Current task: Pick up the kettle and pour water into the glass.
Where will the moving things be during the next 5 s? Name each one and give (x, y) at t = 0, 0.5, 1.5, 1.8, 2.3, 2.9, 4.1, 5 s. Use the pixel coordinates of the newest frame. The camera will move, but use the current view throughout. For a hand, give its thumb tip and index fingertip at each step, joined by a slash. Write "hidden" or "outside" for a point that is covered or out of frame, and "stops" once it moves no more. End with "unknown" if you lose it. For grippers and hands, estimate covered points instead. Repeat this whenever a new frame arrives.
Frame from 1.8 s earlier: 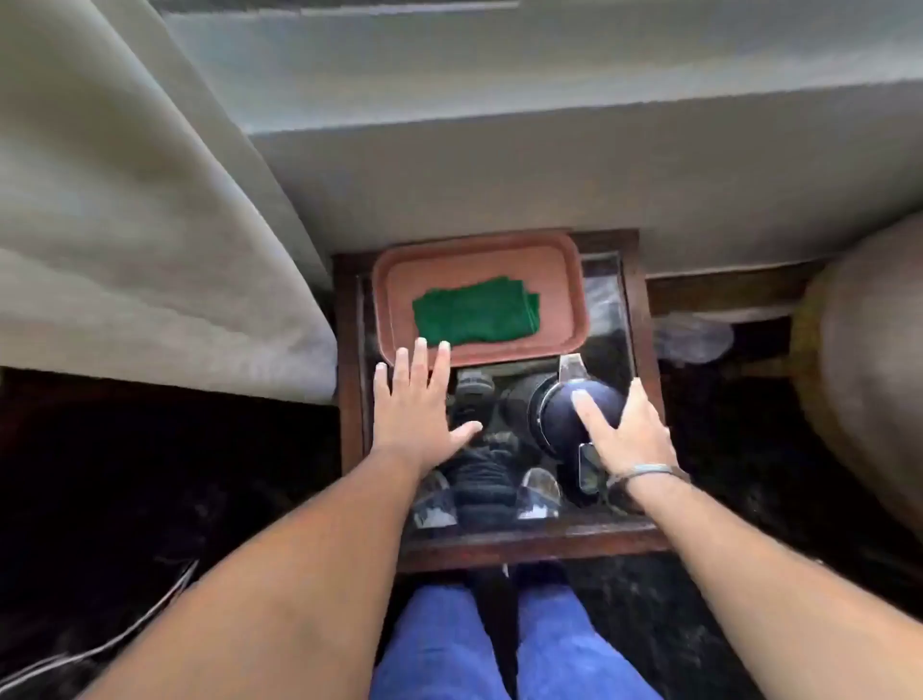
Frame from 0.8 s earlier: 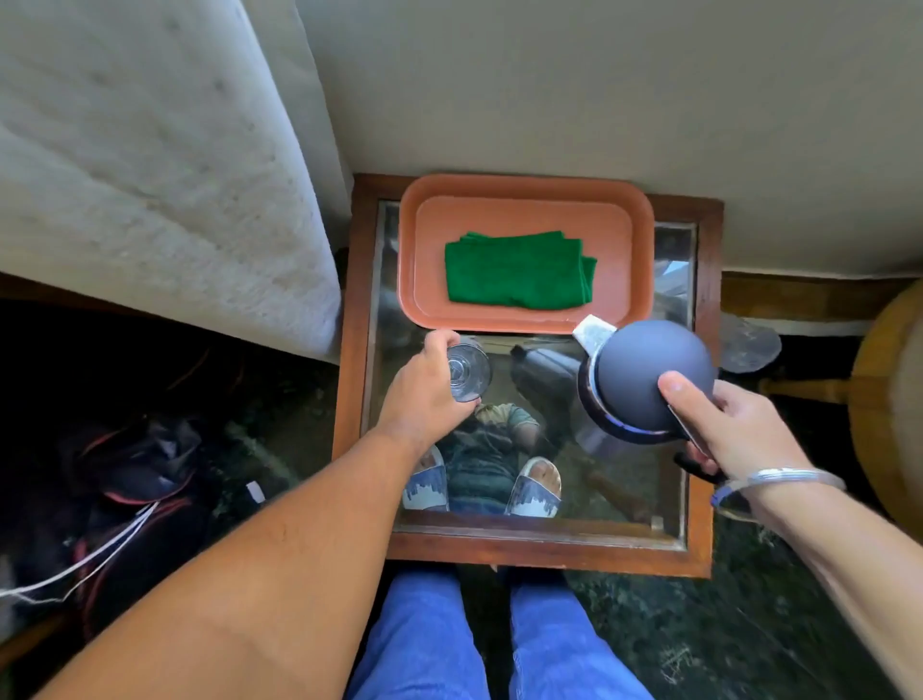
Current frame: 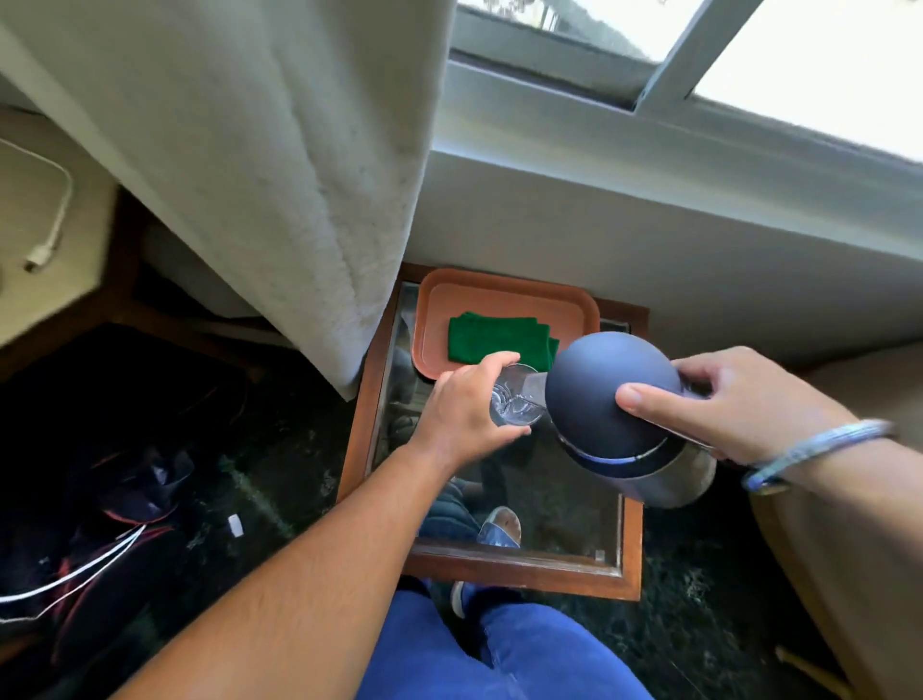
steel kettle with black lid: (630, 421) (683, 422) (707, 401) (701, 363) (707, 335) (737, 341) (691, 334) (631, 448)
clear drinking glass: (515, 395) (516, 385) (538, 390) (535, 379) (530, 368) (536, 364) (541, 358) (451, 406)
left hand: (535, 427)/(512, 352) (542, 418)/(512, 345) (561, 421)/(524, 345) (558, 408)/(519, 337) (553, 397)/(515, 325) (562, 389)/(517, 323) (563, 377)/(520, 325) (467, 429)/(445, 386)
right hand: (630, 396)/(654, 418) (611, 397)/(720, 392) (577, 406)/(739, 342) (562, 375)/(733, 306) (564, 357)/(723, 279) (579, 355)/(745, 276) (622, 314)/(717, 314) (648, 567)/(617, 586)

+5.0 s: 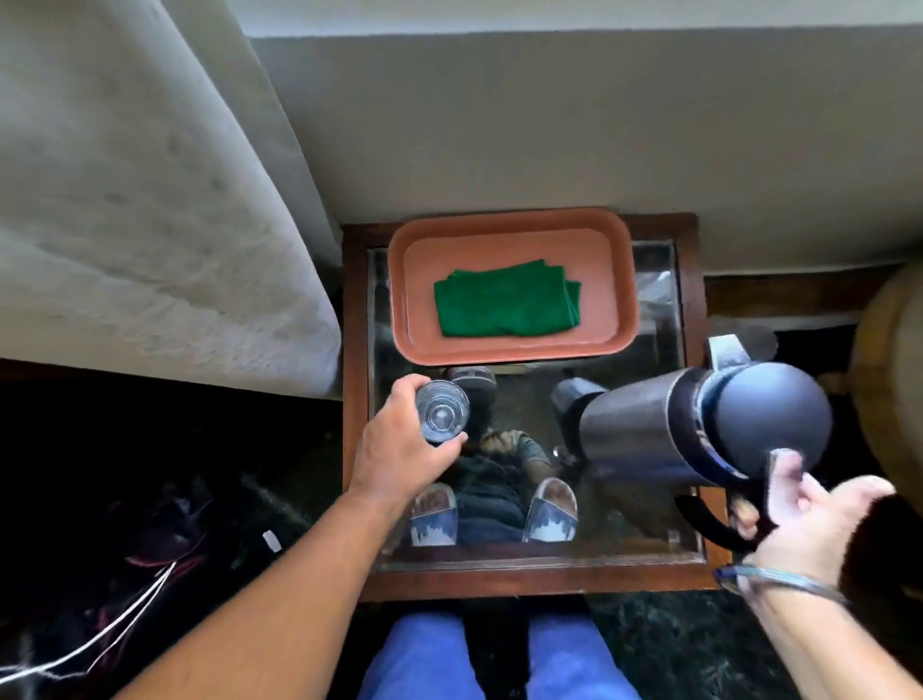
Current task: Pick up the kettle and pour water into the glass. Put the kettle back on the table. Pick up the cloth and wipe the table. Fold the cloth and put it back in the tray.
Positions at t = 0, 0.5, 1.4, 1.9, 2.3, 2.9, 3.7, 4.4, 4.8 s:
steel kettle with black lid: (699, 426) (655, 421) (564, 410) stops
clear drinking glass: (440, 411) (420, 421) (426, 469) stops
green cloth: (505, 300) (505, 300) (505, 300) (493, 311) (472, 412) (494, 407) (527, 410) (523, 444) (507, 459)
left hand: (467, 438)/(429, 386) (446, 446)/(411, 397) (453, 499)/(414, 439) (401, 423)/(390, 366) (420, 398)/(399, 352) (402, 392)/(393, 350) (403, 394)/(404, 358) (401, 400)/(407, 364) (465, 417)/(466, 398)

